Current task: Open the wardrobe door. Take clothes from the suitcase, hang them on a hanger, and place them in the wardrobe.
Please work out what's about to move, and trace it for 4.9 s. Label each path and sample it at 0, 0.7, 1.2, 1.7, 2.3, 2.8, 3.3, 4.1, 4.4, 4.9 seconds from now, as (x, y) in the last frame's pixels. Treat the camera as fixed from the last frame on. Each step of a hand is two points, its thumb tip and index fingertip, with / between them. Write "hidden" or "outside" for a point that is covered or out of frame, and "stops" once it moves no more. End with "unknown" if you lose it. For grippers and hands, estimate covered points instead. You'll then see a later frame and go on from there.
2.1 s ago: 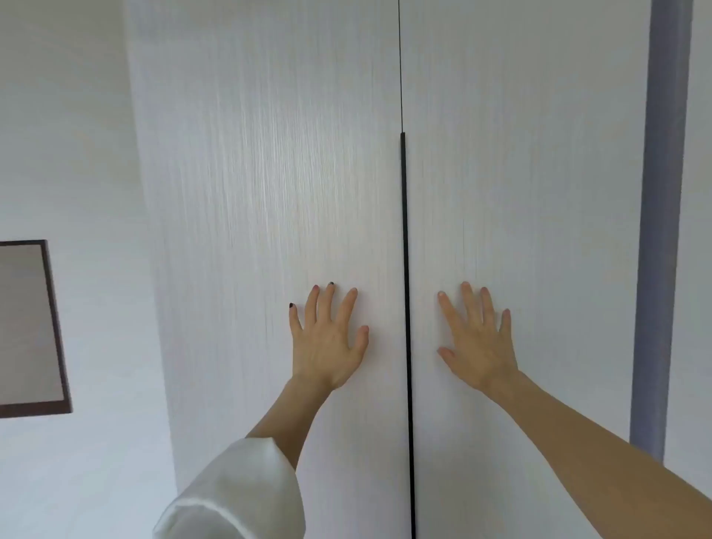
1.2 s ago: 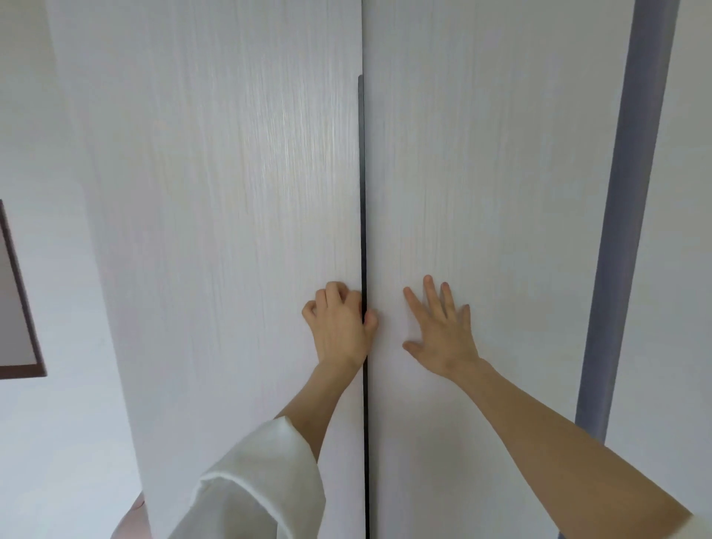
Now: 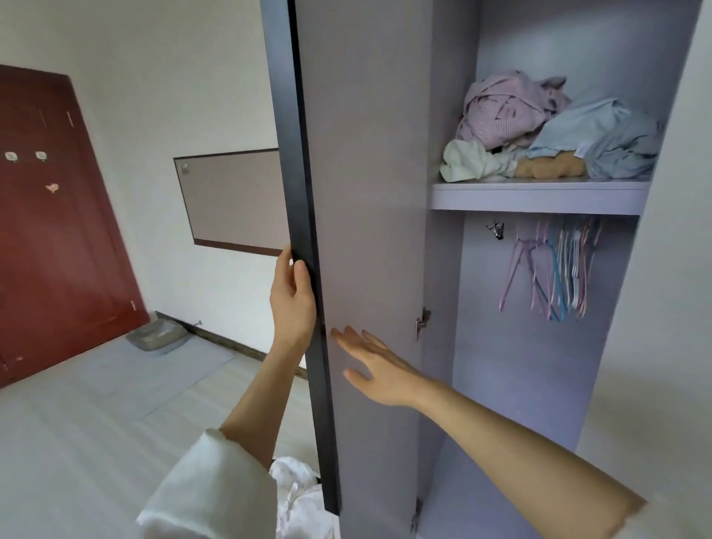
wardrobe door with long black handle: (362, 267) (369, 302) stops
plain white wardrobe door: (662, 345) (662, 345) outside outside outside outside outside stops
left hand: (298, 262)/(297, 243) (504, 291)/(505, 262) (655, 263)/(639, 234) (688, 302)/(711, 273) outside unknown
right hand: (345, 367)/(332, 329) (591, 318)/(572, 314) (706, 313)/(687, 284) outside outside unknown

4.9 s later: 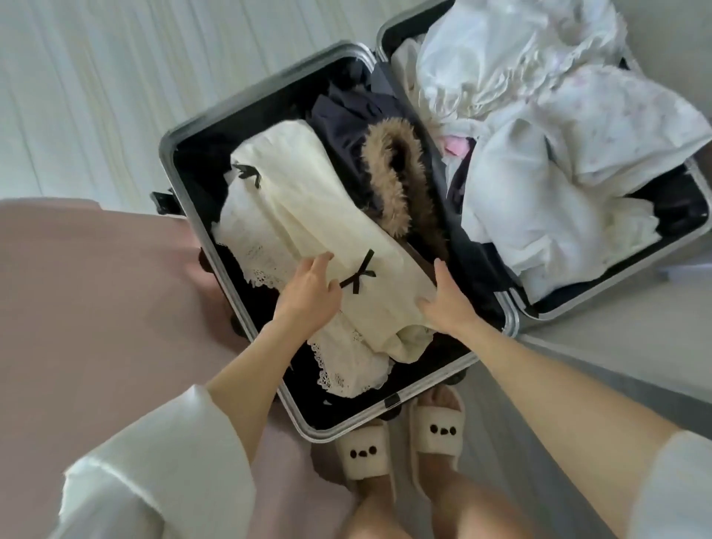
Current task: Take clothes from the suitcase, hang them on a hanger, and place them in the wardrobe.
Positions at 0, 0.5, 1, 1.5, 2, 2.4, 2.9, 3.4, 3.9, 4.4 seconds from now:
cream sleeveless top with black bows: (339, 244) (358, 202) hidden hidden hidden hidden hidden hidden hidden hidden
left hand: (333, 276)/(328, 247) (335, 264)/(336, 174) unknown
right hand: (412, 298)/(434, 259) (454, 215)/(435, 217) unknown

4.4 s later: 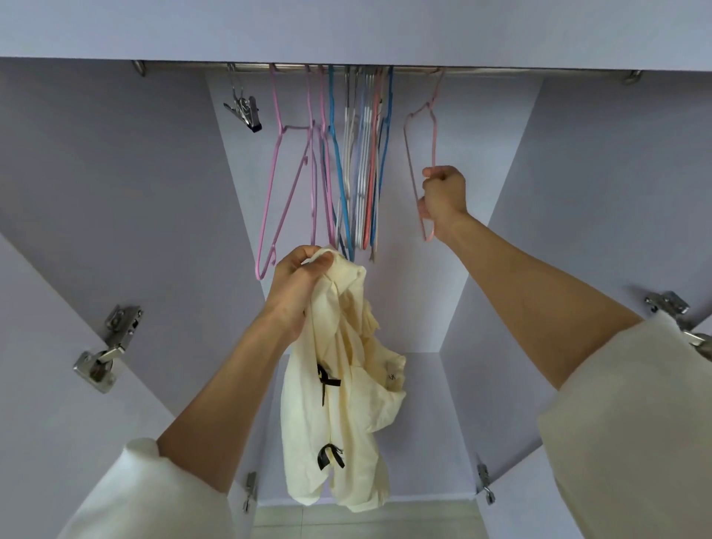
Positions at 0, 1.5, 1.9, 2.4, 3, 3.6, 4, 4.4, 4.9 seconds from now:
cream sleeveless top with black bows: (336, 378) (400, 420) (375, 450) (392, 463) (414, 418) (364, 429) (379, 421) (397, 409) (403, 413)
peach hanger: (423, 161) (501, 388) (483, 362) (427, 342) (415, 310) (366, 308) (362, 304) (373, 305) (377, 300)
left hand: (330, 257)/(332, 256) (378, 309)/(386, 294) (367, 300)/(377, 283) (400, 316)/(401, 301) (383, 294)/(382, 298) (329, 293)/(330, 289) (323, 288)/(325, 279) (333, 295)/(338, 287) (338, 298)/(346, 289)
right hand: (437, 182)/(425, 173) (542, 366)/(547, 395) (535, 345)/(536, 376) (463, 314)/(450, 342) (491, 365)/(495, 362) (468, 356)/(468, 359) (477, 366)/(474, 363) (502, 334)/(503, 342) (505, 323)/(499, 324)

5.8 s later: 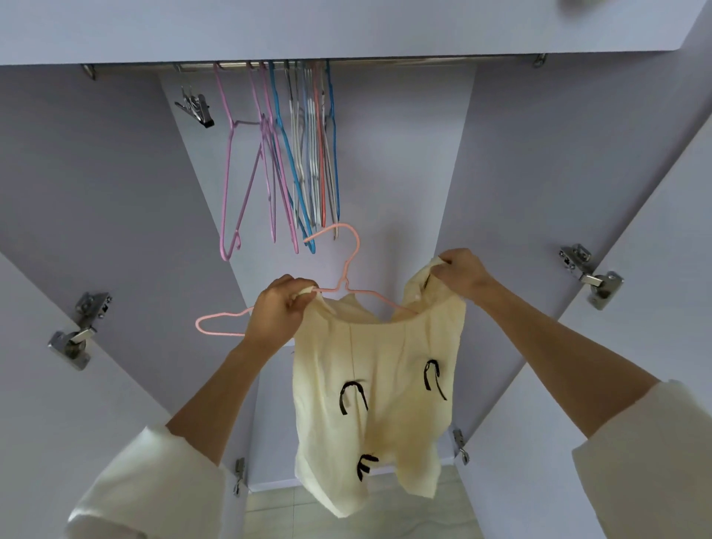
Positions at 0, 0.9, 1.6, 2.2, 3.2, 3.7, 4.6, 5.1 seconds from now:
cream sleeveless top with black bows: (376, 389) (380, 358) (374, 386) (379, 374) (417, 391) (464, 309) (472, 247) (469, 273)
peach hanger: (339, 298) (343, 269) (350, 280) (357, 271) (434, 267) (485, 162) (509, 133) (509, 138)
left hand: (310, 292)/(317, 288) (309, 272)/(316, 264) (317, 282)/(329, 271) (322, 270)/(327, 260) (374, 282)/(366, 264) (418, 168)/(418, 126) (425, 96)/(437, 17) (414, 127)/(420, 49)
right hand: (441, 270)/(438, 277) (444, 242)/(427, 233) (473, 246)/(453, 250) (438, 273)/(446, 281) (517, 304)/(518, 322) (551, 216)/(551, 227) (538, 183)/(536, 184) (520, 196)/(519, 180)

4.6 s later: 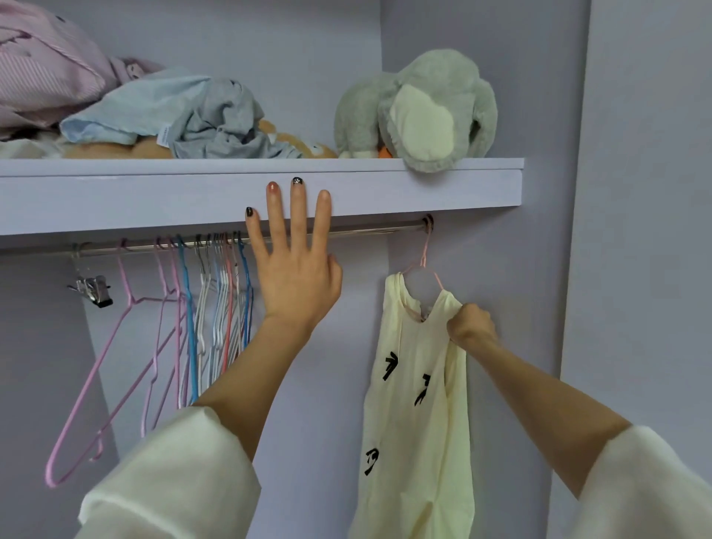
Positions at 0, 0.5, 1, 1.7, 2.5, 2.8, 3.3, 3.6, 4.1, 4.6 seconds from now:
cream sleeveless top with black bows: (421, 406) (433, 420) stops
left hand: (322, 253)/(315, 191) (309, 278)/(302, 213) outside unknown
right hand: (463, 324)/(462, 325) (442, 338)/(438, 322) outside unknown

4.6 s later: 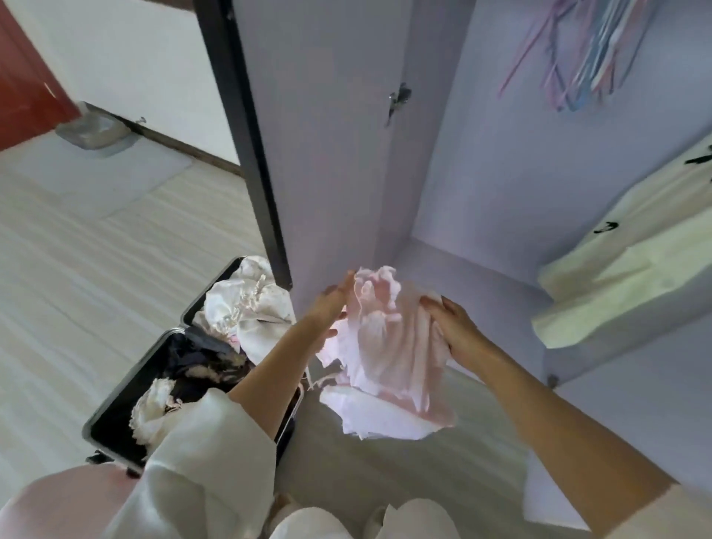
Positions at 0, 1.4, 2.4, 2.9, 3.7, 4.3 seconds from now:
pale pink ruffled garment: (384, 356) (587, 138) (508, 177) (519, 172) (577, 208) (656, 209)
dark blue hanger: (661, 3) (661, 3) (654, 6) (656, 18) (711, 154) outside
left hand: (354, 265)/(358, 289) (558, 115)/(546, 139) (523, 130)/(519, 139) (514, 128)/(507, 142) (605, 177)/(602, 174) (632, 203)/(636, 211)
right hand: (420, 303)/(411, 306) (631, 104)/(616, 118) (631, 58)/(609, 82) (645, 45)/(638, 49) (617, 221)/(620, 216) outside

